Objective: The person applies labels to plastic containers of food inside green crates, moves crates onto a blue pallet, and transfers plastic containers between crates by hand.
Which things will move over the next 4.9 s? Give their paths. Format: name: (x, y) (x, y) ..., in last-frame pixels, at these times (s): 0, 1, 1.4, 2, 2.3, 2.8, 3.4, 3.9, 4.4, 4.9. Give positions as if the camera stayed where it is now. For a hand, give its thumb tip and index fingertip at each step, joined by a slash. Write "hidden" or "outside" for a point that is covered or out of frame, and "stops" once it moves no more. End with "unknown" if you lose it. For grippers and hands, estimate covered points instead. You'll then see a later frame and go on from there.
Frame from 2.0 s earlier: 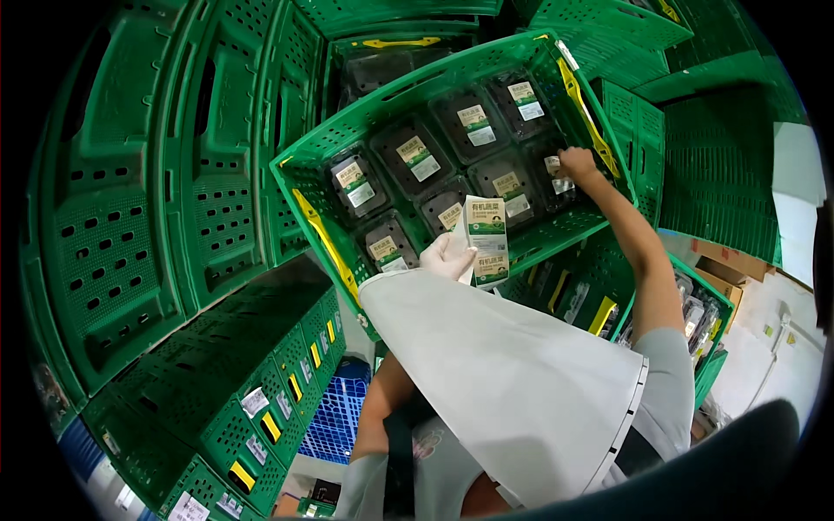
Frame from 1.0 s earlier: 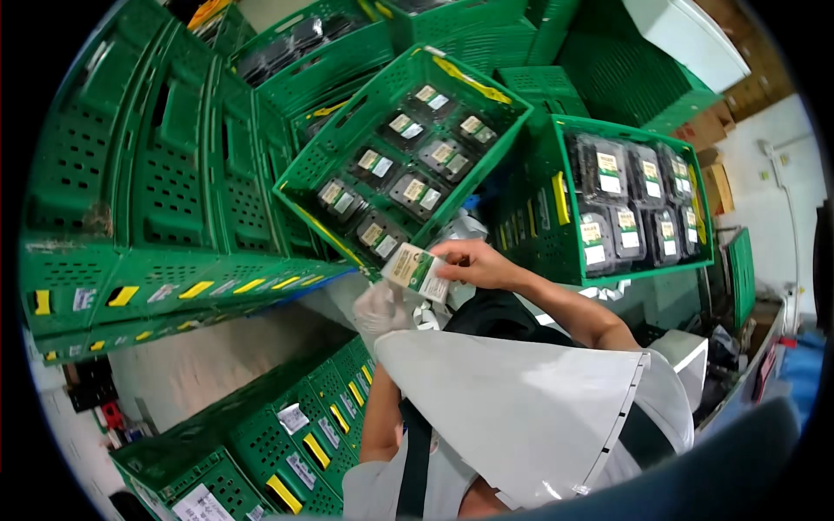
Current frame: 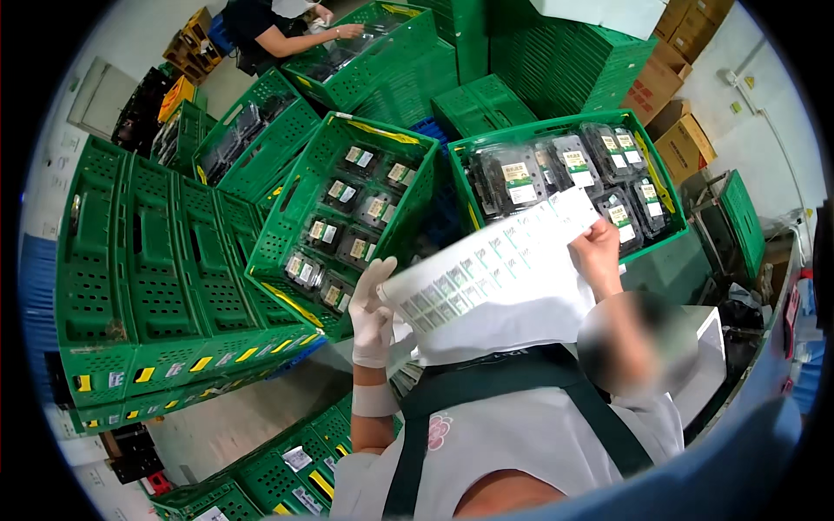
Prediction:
white sheet of small stickers: (493, 287) (489, 272) (491, 274) (468, 297) (429, 317) (426, 324) (416, 348) (391, 351) (380, 347) (393, 340)
left hand: (392, 312)/(378, 260) (405, 241)/(407, 240) (412, 225)/(413, 228) (403, 240)/(410, 243) (362, 263)/(369, 266) (347, 278)/(355, 283) (320, 327)/(328, 330) (280, 354)/(288, 355) (267, 333)/(271, 334) (271, 295)/(277, 299)
right hand: (562, 226)/(561, 214) (581, 197)/(597, 216) (548, 211)/(549, 193) (569, 150)/(572, 155) (604, 133)/(609, 137) (568, 148)/(571, 144) (514, 153)/(520, 150) (486, 158)/(488, 147) (357, 162)/(351, 159) (359, 153)/(354, 152)

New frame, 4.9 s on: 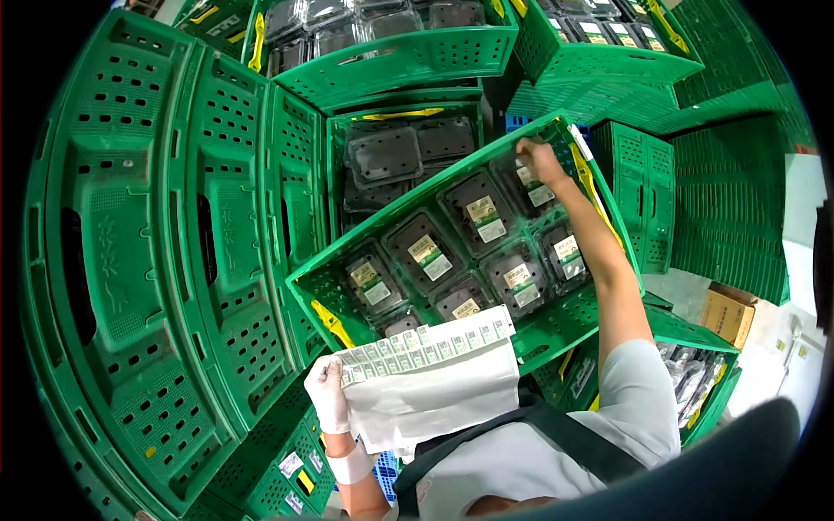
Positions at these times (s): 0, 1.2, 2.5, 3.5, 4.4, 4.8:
white sheet of small stickers: (430, 380) (448, 383) (443, 387) (419, 418) (401, 438) (399, 443)
left hand: (336, 358)/(342, 361) (381, 360)/(373, 346) (386, 365)/(383, 359) (371, 406)/(367, 399) (362, 429)/(357, 423) (362, 431)/(355, 423)
right hand: (525, 156)/(523, 152) (441, 355)/(441, 332) (481, 186)/(486, 185) (401, 241)/(403, 228) (398, 314)/(392, 306) (403, 313)/(394, 310)

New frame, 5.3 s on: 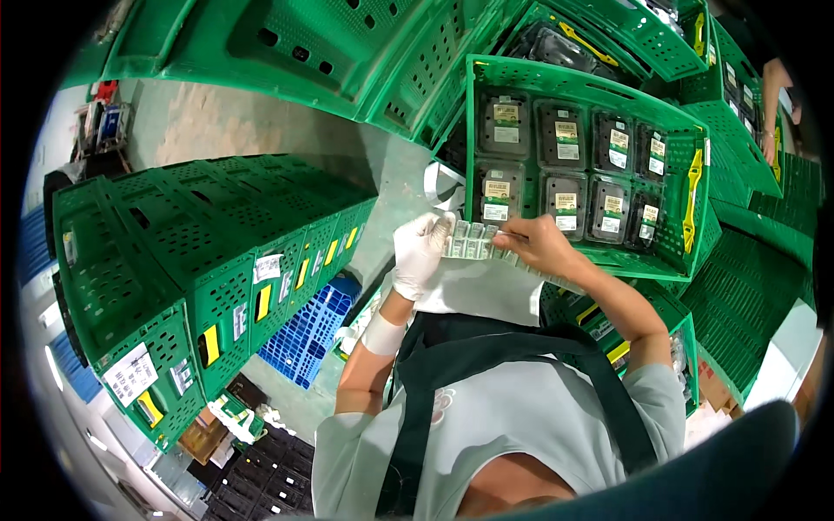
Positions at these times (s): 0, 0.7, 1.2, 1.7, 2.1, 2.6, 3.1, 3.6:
white sheet of small stickers: (485, 270) (507, 272) (500, 279) (509, 282) (509, 282) (515, 281) (518, 282) (532, 263)
left hand: (452, 219)/(452, 229) (486, 225)/(486, 219) (490, 221)/(491, 223) (493, 224)/(494, 224) (493, 220)/(493, 221) (506, 219)/(504, 218) (512, 217)/(511, 217) (515, 209)/(516, 204)
right hand: (494, 244)/(506, 240) (510, 228)/(512, 219) (530, 244)/(528, 236) (572, 190)/(573, 197) (581, 189)/(592, 191) (618, 193)/(630, 195) (647, 205)/(653, 197) (625, 198)/(624, 194)

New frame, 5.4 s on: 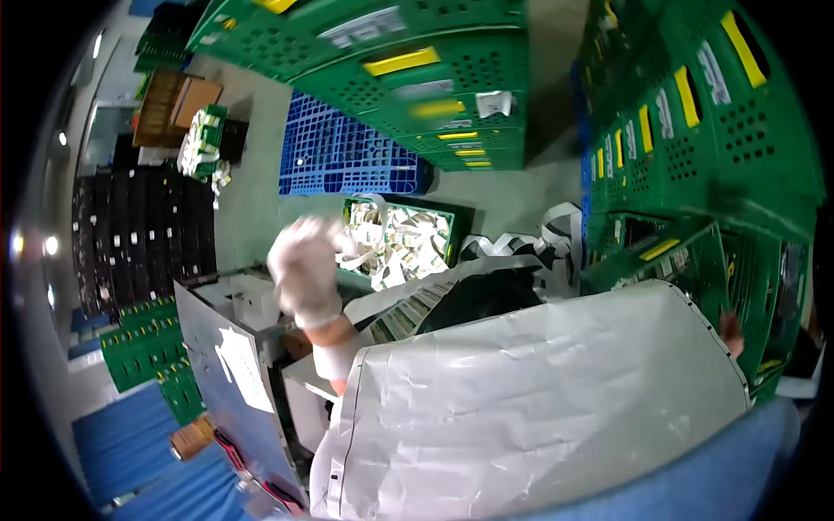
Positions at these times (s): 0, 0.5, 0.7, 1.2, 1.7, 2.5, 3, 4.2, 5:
green crate of labeled containers: (658, 267) (651, 315) (650, 313) (654, 327) (653, 333) (486, 241) (347, 248) (331, 176) (334, 146)
left hand: (303, 284)/(325, 220) (551, 261)/(551, 260) (561, 286)/(562, 282) (622, 291)/(619, 248) (587, 272)/(583, 263) (355, 267)/(353, 259) (277, 320)/(277, 315) (274, 243)/(275, 243) (300, 195)/(293, 196)
right hand: (734, 323)/(739, 313) (670, 418)/(673, 419) (662, 425)/(665, 426) (650, 427)/(650, 431) (673, 436)/(666, 444) (565, 286)/(573, 291) (419, 197)/(430, 197) (388, 111)/(397, 111) (377, 110)/(381, 105)

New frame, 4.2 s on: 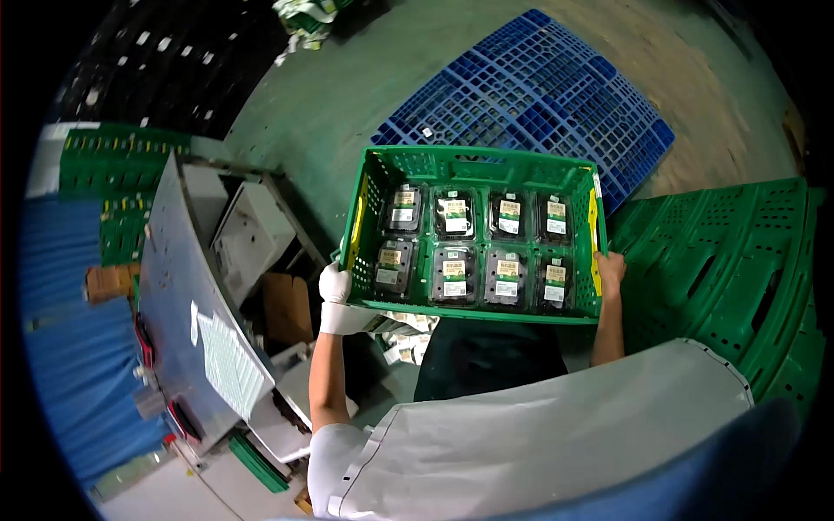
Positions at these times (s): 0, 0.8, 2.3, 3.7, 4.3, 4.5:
green crate of labeled containers: (476, 237) (479, 153) (520, 156) stops
green crate of unlabeled clear containers: hidden hidden (772, 376) (792, 349) (792, 341) (792, 352)
left hand: (348, 267)/(346, 260) (398, 170)/(387, 162) unknown
right hand: (596, 253)/(599, 258) (559, 175)/(565, 173) unknown

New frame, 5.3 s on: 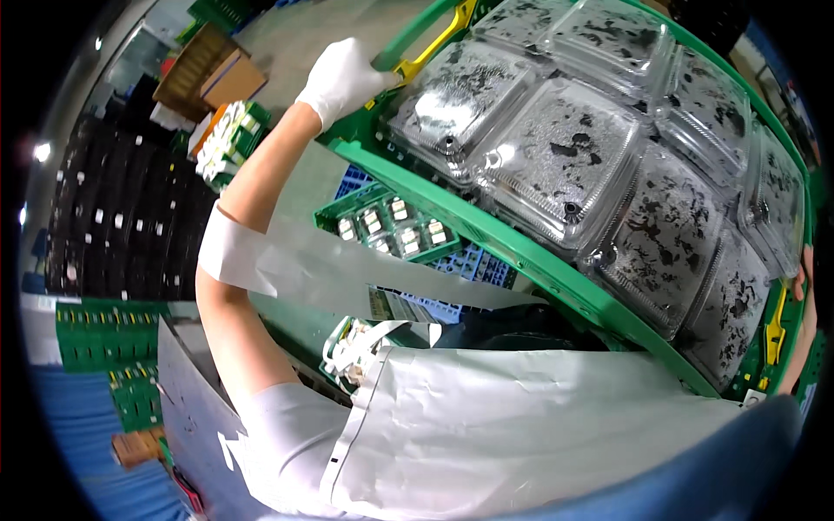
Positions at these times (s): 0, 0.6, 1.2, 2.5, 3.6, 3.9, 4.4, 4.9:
green crate of unlabeled clear containers: (586, 182) (446, 280) (479, 317) (470, 267) (475, 261) stops
clear plastic container of dark greens: (706, 111) (706, 111) (706, 111) (706, 111) (481, 242) (471, 253) (351, 252) (330, 263)
clear plastic container of dark greens: (774, 195) (774, 195) (774, 195) (774, 195) (503, 214) (508, 213) (394, 225) (368, 228)
left hand: (410, 86)/(396, 73) (333, 330)/(322, 335) (416, 390)/(408, 394) (383, 299)/(378, 295) (477, 243)/(461, 238) (475, 255)/(462, 257) (348, 261)/(337, 266) (339, 251)/(329, 244)
right hand: (807, 244)/(800, 237) (611, 223)/(619, 225) (551, 243)/(555, 238) (547, 203)/(555, 200) (499, 229)/(493, 211) (517, 228)/(507, 214) (401, 222)/(398, 208) (370, 223)/(363, 217)

